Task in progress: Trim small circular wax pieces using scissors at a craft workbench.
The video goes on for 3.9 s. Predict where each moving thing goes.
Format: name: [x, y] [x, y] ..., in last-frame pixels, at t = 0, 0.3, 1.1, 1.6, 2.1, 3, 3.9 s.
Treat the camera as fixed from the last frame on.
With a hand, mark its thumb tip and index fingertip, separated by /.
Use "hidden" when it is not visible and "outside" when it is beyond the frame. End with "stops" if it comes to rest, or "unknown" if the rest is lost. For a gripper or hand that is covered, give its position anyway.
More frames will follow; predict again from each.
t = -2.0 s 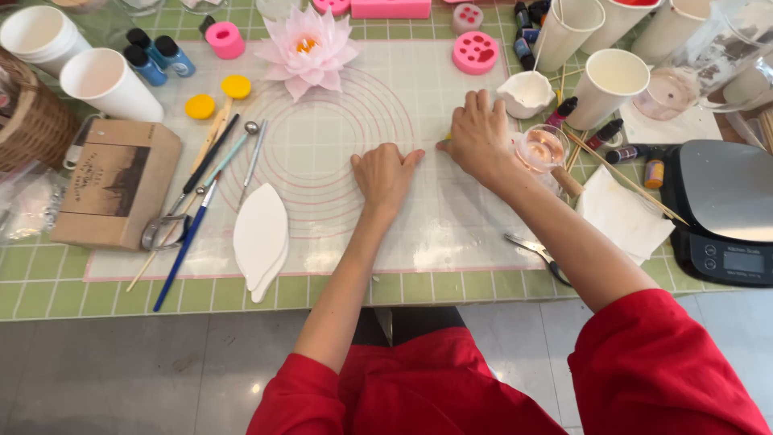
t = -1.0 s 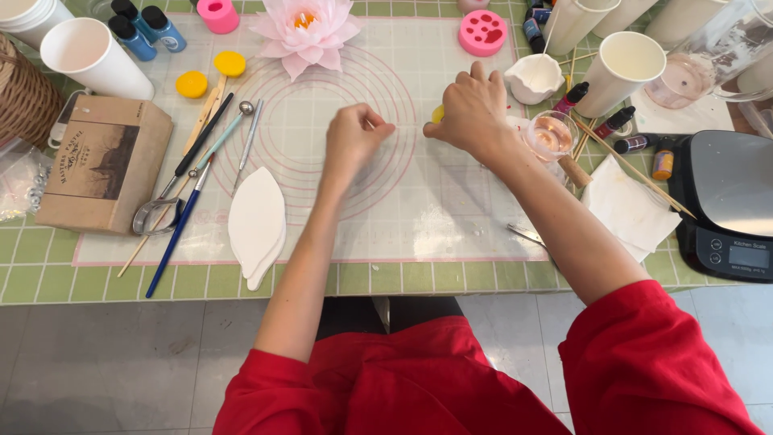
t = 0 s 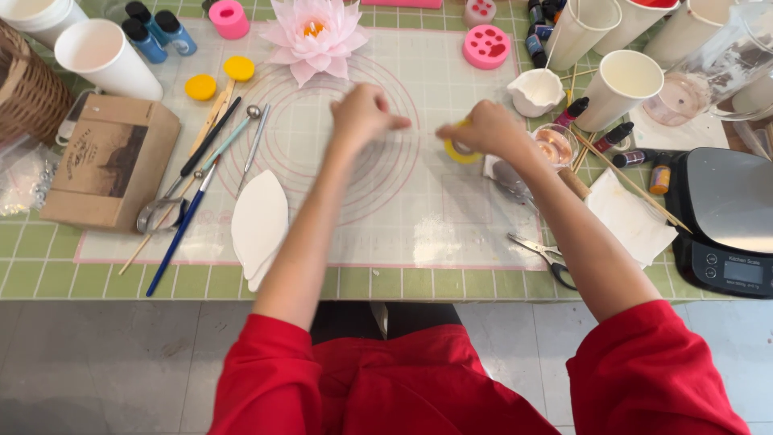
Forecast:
yellow roll of clear tape: [461, 145] [418, 139] [419, 129] [427, 11] [418, 1] hidden hidden
left hand: [409, 126]/[380, 118] [363, 125]/[334, 118] [353, 127]/[341, 124] [390, 78]/[399, 51] [395, 50]/[393, 25] [430, 53]/[455, 43] [440, 59]/[463, 53]
right hand: [441, 135]/[475, 142] [392, 134]/[428, 133] [393, 130]/[428, 120] [414, 30]/[432, 1] [409, 19]/outside [484, 40]/[496, 31] [483, 53]/[497, 44]

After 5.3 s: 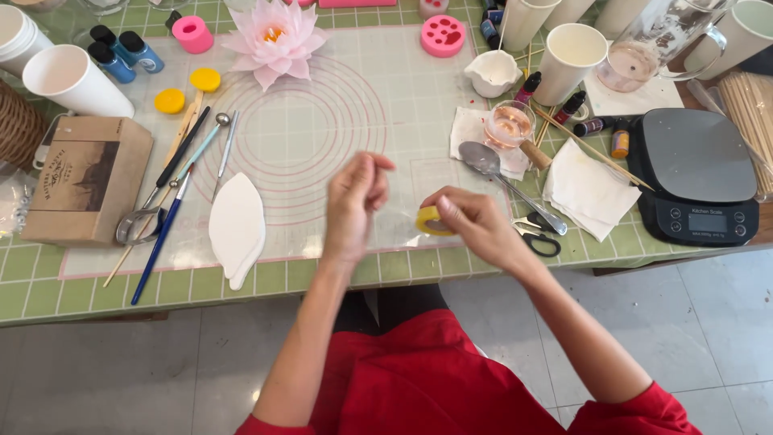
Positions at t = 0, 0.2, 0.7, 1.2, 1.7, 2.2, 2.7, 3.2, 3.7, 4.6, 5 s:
yellow roll of clear tape: [434, 220] [465, 201] [480, 180] [481, 188] [506, 186] [475, 187] [412, 183] [424, 183] [438, 182] [472, 183] [473, 196]
left hand: [366, 157]/[392, 172] [374, 153]/[396, 155] [410, 182]/[401, 183] [443, 198]/[415, 196] [457, 194]/[433, 188] [409, 190]/[387, 191] [367, 208]/[345, 208] [375, 208]/[354, 207] [398, 207]/[369, 203] [413, 199]/[408, 199] [422, 181]/[412, 190]
right hand: [434, 210]/[428, 217] [459, 188]/[450, 196] [455, 176]/[487, 190] [464, 197]/[494, 188] [483, 197]/[513, 194] [448, 195]/[477, 183] [402, 197]/[415, 177] [408, 198]/[427, 180] [423, 198]/[443, 180] [446, 195]/[473, 182] [441, 197]/[459, 199]

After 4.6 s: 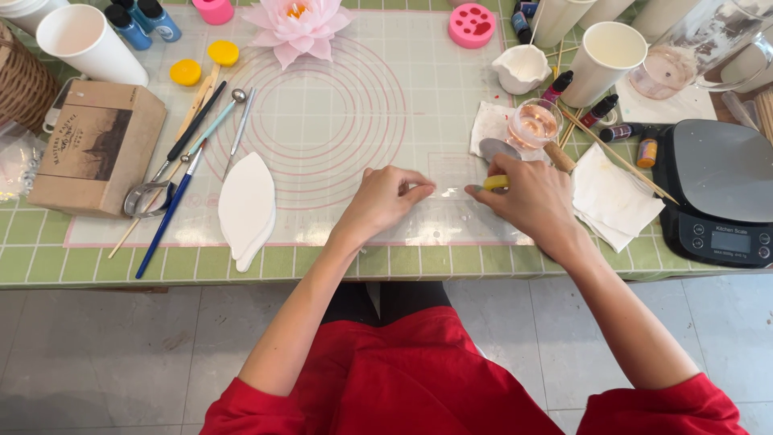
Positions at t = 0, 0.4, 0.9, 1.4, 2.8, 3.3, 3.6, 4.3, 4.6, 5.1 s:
yellow roll of clear tape: [495, 182] [496, 196] [485, 207] [440, 230] [478, 216] [469, 210] [447, 170] [399, 103] [399, 105] [364, 78]
left hand: [433, 193]/[428, 193] [445, 176]/[434, 184] [443, 184]/[428, 188] [402, 203]/[412, 205] [405, 196]/[404, 205] [411, 190]/[408, 216] [375, 155]/[348, 176] [333, 95]/[311, 114] [337, 100]/[317, 116] [291, 80]/[276, 97]
right hand: [468, 192]/[497, 181] [463, 194]/[481, 198] [456, 206]/[475, 206] [417, 232]/[450, 227] [457, 212]/[479, 222] [445, 208]/[472, 209] [421, 164]/[441, 156] [361, 108]/[388, 94] [366, 115]/[390, 95] [333, 81]/[359, 72]

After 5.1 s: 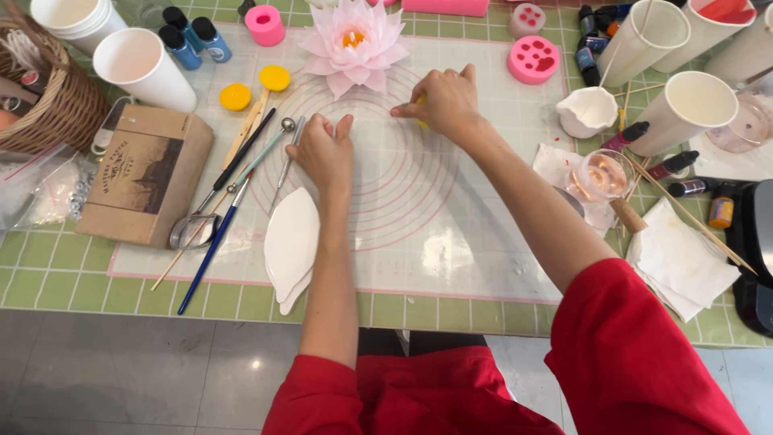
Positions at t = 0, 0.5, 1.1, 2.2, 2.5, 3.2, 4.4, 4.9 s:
yellow roll of clear tape: [424, 116] [460, 142] [510, 178] [555, 244] [548, 242] [559, 261] [535, 248] [542, 256]
left hand: [350, 118]/[333, 135] [360, 115]/[338, 120] [438, 191]/[401, 201] [508, 189]/[489, 174] [512, 193]/[491, 175] [502, 199]/[479, 185] [457, 214]/[434, 210] [432, 215]/[429, 199]
right hand: [392, 118]/[418, 109] [396, 116]/[424, 105] [479, 197]/[508, 182] [547, 241]/[536, 218] [543, 244]/[531, 229] [548, 250]/[533, 235] [519, 246]/[507, 236] [520, 262]/[513, 248]

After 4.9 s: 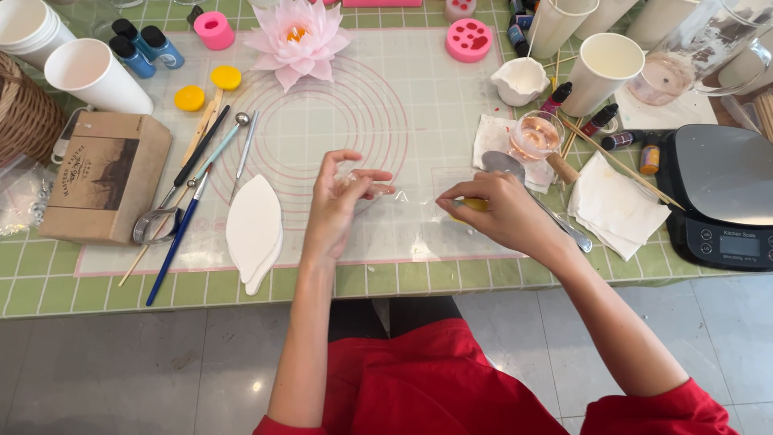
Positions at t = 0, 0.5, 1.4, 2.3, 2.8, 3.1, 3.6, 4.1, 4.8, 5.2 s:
yellow roll of clear tape: [472, 207] [460, 222] [479, 227] [490, 220] [485, 218] [466, 225] [466, 225] [492, 228] outside outside
black-handled scissors: [568, 244] [568, 244] [559, 242] [506, 264] [490, 248] [502, 250] [553, 229] [605, 231] stops
piece of clear tape: hidden hidden hidden hidden hidden [437, 189] [413, 182] [475, 160] [574, 174] [571, 189]
left hand: [368, 178]/[362, 163] [393, 198]/[408, 216] [454, 240]/[443, 225] [473, 223]/[467, 223] [467, 215]/[462, 216] [453, 180]/[436, 205] [405, 175]/[426, 179] [481, 161]/[485, 149] [578, 174]/[587, 159] [574, 188]/[593, 130]
right hand: [447, 210]/[442, 200] [434, 227]/[430, 218] [564, 262]/[571, 234] [513, 251]/[466, 306] [497, 238]/[469, 285] [516, 235]/[479, 288] [551, 258]/[582, 213] [488, 254]/[496, 236] outside [768, 174]/outside

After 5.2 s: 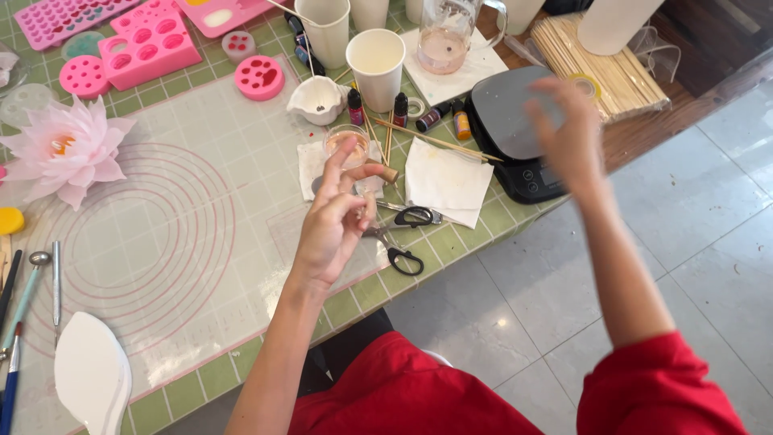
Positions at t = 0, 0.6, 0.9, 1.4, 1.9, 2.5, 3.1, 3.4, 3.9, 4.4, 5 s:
piece of clear tape: [361, 201] [308, 244] [351, 208] [318, 227] [406, 215] [429, 190] [400, 144] [400, 134] hidden hidden hidden
left hand: [359, 200]/[356, 139] [257, 230]/[295, 200] [249, 248]/[250, 219] [318, 232]/[309, 208] [396, 223]/[401, 201] [427, 193]/[418, 183] [318, 136]/[299, 110] [288, 150]/[263, 124] [218, 148]/[224, 149] [137, 172]/[217, 152] [346, 136]/[430, 145]
right hand: [531, 109]/[536, 89] [328, 258]/[309, 244] [363, 200]/[359, 193] [345, 223]/[325, 219] [415, 220]/[405, 214] [448, 190]/[430, 188] [408, 141]/[414, 137] [401, 139]/[404, 136] [393, 127]/[395, 121] [225, 202]/[194, 170] [415, 200]/[402, 169]

